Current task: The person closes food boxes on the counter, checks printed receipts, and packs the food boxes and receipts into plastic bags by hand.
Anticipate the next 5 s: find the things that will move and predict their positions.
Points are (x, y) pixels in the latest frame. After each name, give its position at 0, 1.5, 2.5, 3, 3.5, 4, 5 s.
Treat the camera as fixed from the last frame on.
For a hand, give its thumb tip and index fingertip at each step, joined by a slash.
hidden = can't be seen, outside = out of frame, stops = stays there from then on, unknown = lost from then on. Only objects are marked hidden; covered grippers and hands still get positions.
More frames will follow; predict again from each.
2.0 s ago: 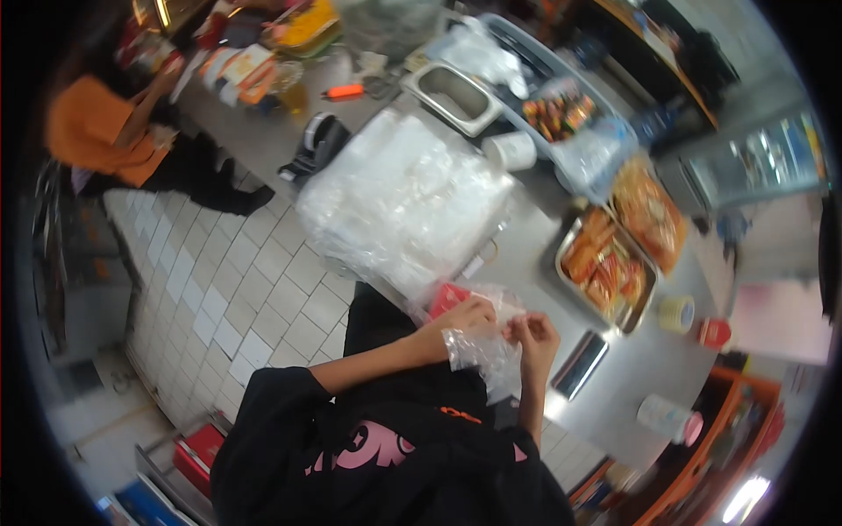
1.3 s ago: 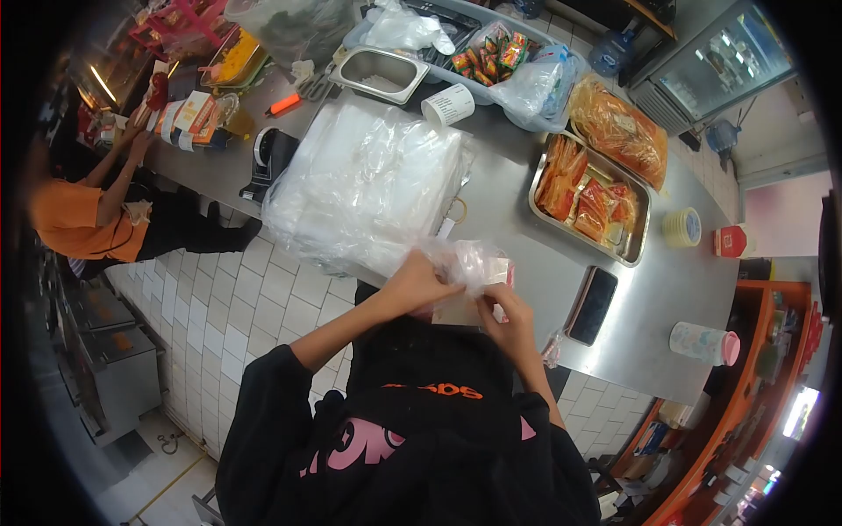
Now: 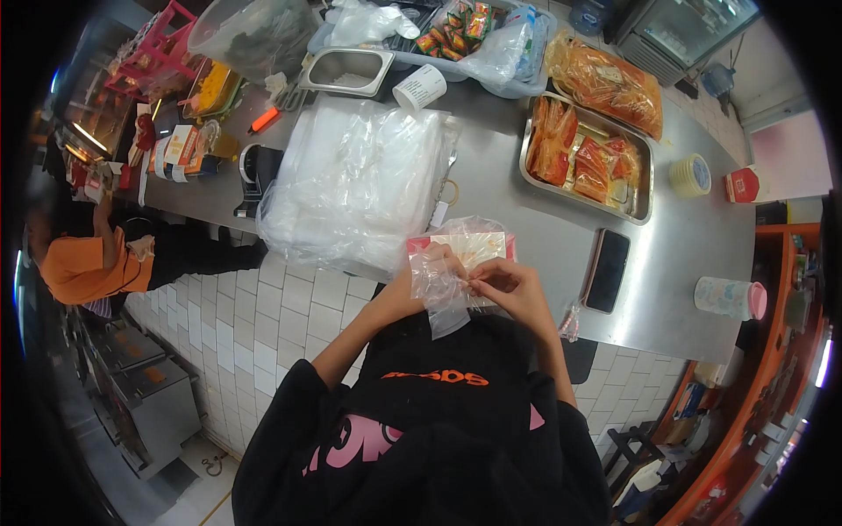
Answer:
long printed receipt: (420, 88) (420, 88) (309, 197) (216, 289) (181, 302) (185, 294) (527, 339)
left hand: (462, 289)/(458, 280) (421, 268)/(424, 230) (296, 238)/(315, 204) (157, 269)/(170, 240) (140, 294)/(153, 274) (148, 282)/(162, 265) (559, 310)/(571, 271)
right hand: (478, 282)/(474, 274) (501, 268)/(506, 253) (296, 199)/(304, 160) (242, 332)/(242, 315) (248, 192)/(262, 190) (254, 246)/(261, 244) (498, 387)/(566, 383)

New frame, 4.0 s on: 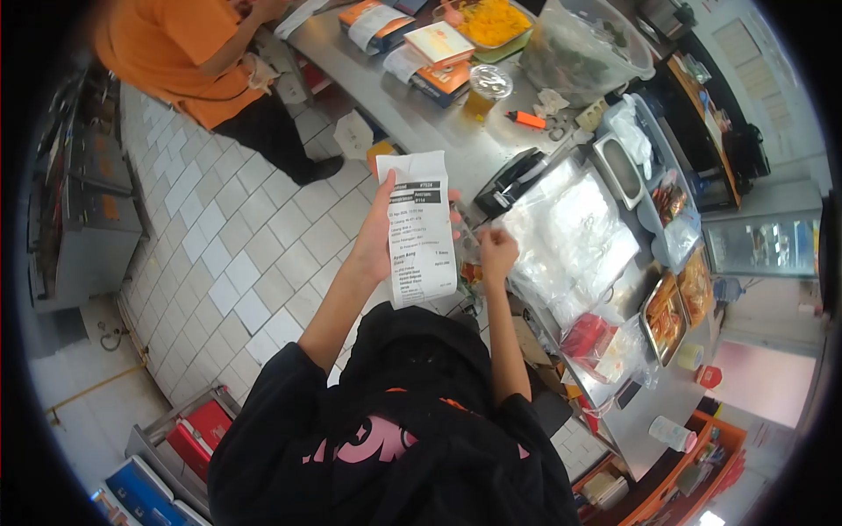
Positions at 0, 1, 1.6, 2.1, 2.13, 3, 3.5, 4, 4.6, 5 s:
clear plastic bag with red and white food boxes: (600, 347) (600, 347) (605, 344) (602, 342) (601, 343) (599, 346) (599, 346) (599, 346) (601, 349) (616, 361)
long printed receipt: (420, 231) (643, 410) (638, 378) (620, 371) (618, 372) (614, 373) (614, 373) (614, 373) (614, 361) (624, 368)
left hand: (389, 173)/(444, 182) (663, 397)/(670, 382) (624, 362)/(635, 358) (613, 363)/(626, 361) (613, 363)/(626, 361) (477, 199)/(486, 205) (483, 207)/(481, 204) (658, 282)/(664, 260) (629, 334)/(631, 326) (631, 367)/(633, 354)
right hand: (483, 230)/(483, 231) (611, 428)/(629, 436) (664, 367)/(658, 368) (629, 348)/(629, 367) (628, 347)/(623, 367) (516, 186)/(515, 187) (423, 300)/(432, 271) (588, 374)/(613, 364) (589, 368)/(589, 378) (573, 386)/(577, 390)

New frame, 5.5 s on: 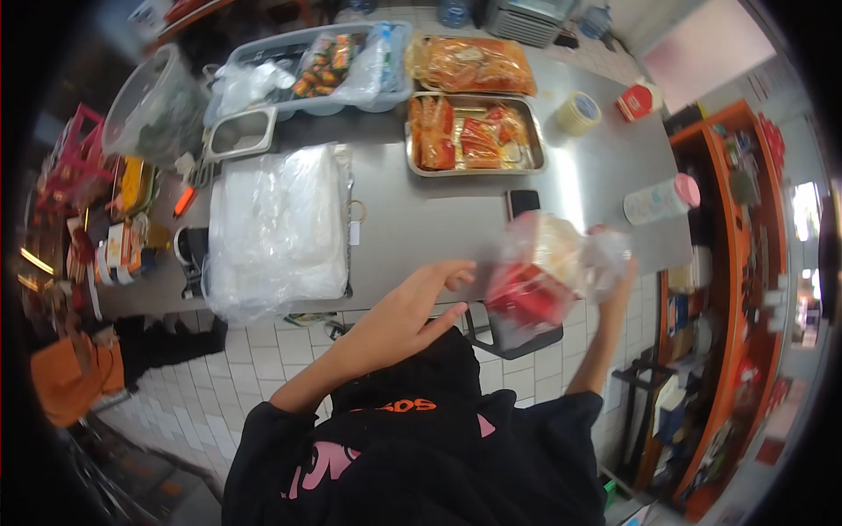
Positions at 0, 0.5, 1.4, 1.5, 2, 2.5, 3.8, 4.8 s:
clear plastic bag with red and white food boxes: (542, 270) (584, 194) (562, 210) (562, 210) (562, 210) (562, 210) hidden hidden
empty clear plastic bag: hidden hidden (202, 239) (205, 223) (261, 199) (183, 268) (216, 261) (138, 386)
left hand: (464, 311)/(471, 268) (301, 336)/(291, 324) (177, 258)/(185, 255) (199, 255)/(210, 255) (236, 259)/(241, 206) (133, 280)/(160, 239) (178, 310)/(192, 311) (133, 399)/(131, 409)
right hand: (598, 253)/(599, 240) (520, 192)/(532, 174) (221, 187)/(230, 197) (202, 161)/(209, 161) (247, 149)/(239, 164) (237, 186)/(232, 188) (269, 163)/(286, 160) (150, 348)/(147, 352)

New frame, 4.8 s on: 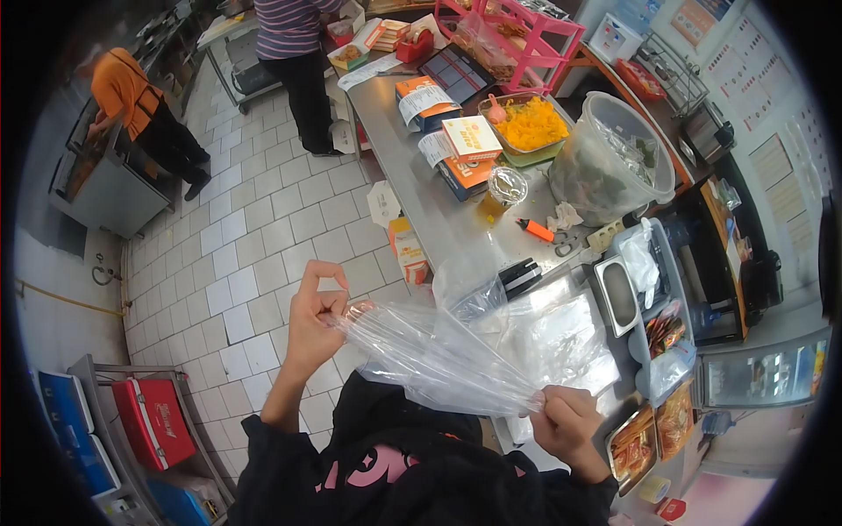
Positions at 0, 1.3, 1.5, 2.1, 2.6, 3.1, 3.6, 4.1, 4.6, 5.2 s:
empty clear plastic bag: (441, 355) (414, 267) (506, 303) (410, 284) (349, 340) (390, 268) (385, 163) (446, 168) (574, 384) (585, 435)
sealed plastic cup of tea: (501, 193) (501, 193) (501, 193) (501, 196) (598, 298) (611, 403) (617, 409) stops
small white food box with yellow lettering: (471, 138) (471, 138) (471, 138) (471, 138) (471, 138) (471, 138) (472, 139) (560, 170) (611, 449) (606, 480)
orange and blue food box: (463, 172) (463, 172) (463, 172) (463, 172) (463, 172) (463, 172) (469, 168) (568, 211) (619, 475) (646, 514)
curled printed receipt: (434, 149) (434, 149) (434, 149) (434, 149) (434, 149) (434, 149) (439, 150) (514, 188) (575, 447) (579, 481)
left hand: (369, 298)/(347, 293) (428, 286)/(430, 279) (414, 309)/(420, 304) (373, 272)/(381, 258) (339, 342)/(340, 346) (369, 242)/(376, 252) (442, 129)/(433, 133) (495, 154)/(488, 155) (579, 439)/(576, 427) (574, 470)/(567, 467)
right hand: (536, 401)/(545, 413) (465, 300)/(464, 296) (598, 277)/(603, 322) (483, 214)/(498, 172) (602, 302)/(635, 274) (628, 349)/(648, 341) (454, 187)/(499, 158) (550, 243)/(588, 194) (570, 488)/(616, 460) (574, 492)/(621, 465)

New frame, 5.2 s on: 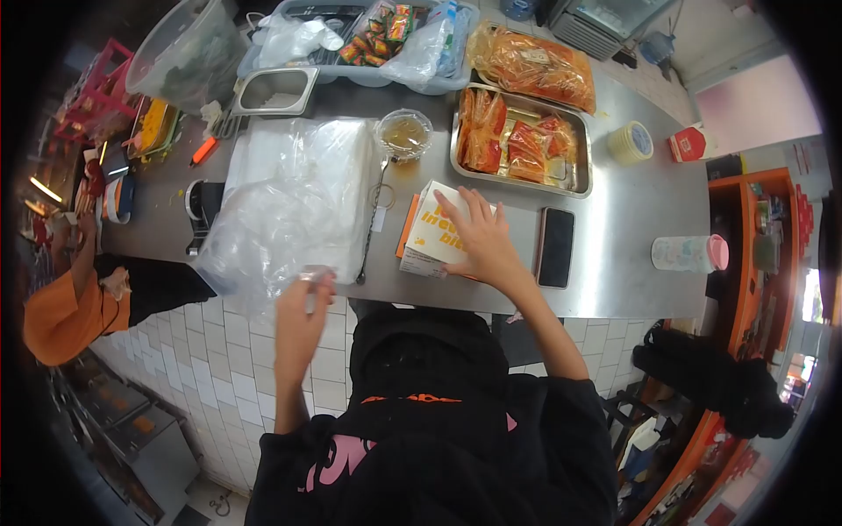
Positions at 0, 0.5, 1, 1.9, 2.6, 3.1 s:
empty clear plastic bag: (270, 250) (319, 273) (249, 318) (277, 344) (479, 288) (423, 290)
small white food box with yellow lettering: (447, 226) (605, 247) stops
orange and blue food box: (441, 243) (441, 243) (441, 243) (438, 234) (631, 206) (433, 253)
curled printed receipt: (418, 260) (418, 260) (420, 234) (272, 214) stops
left hand: (326, 282)/(328, 282) (172, 320)/(196, 294) (187, 348)/(197, 325) (270, 340)/(275, 324) (479, 232)/(498, 220) (384, 227)/(401, 220)
right hand: (444, 270)/(450, 188) (587, 254)/(619, 234) (427, 230)/(439, 226) (421, 270)/(411, 201) (593, 290)/(685, 172) (443, 305)/(460, 226)

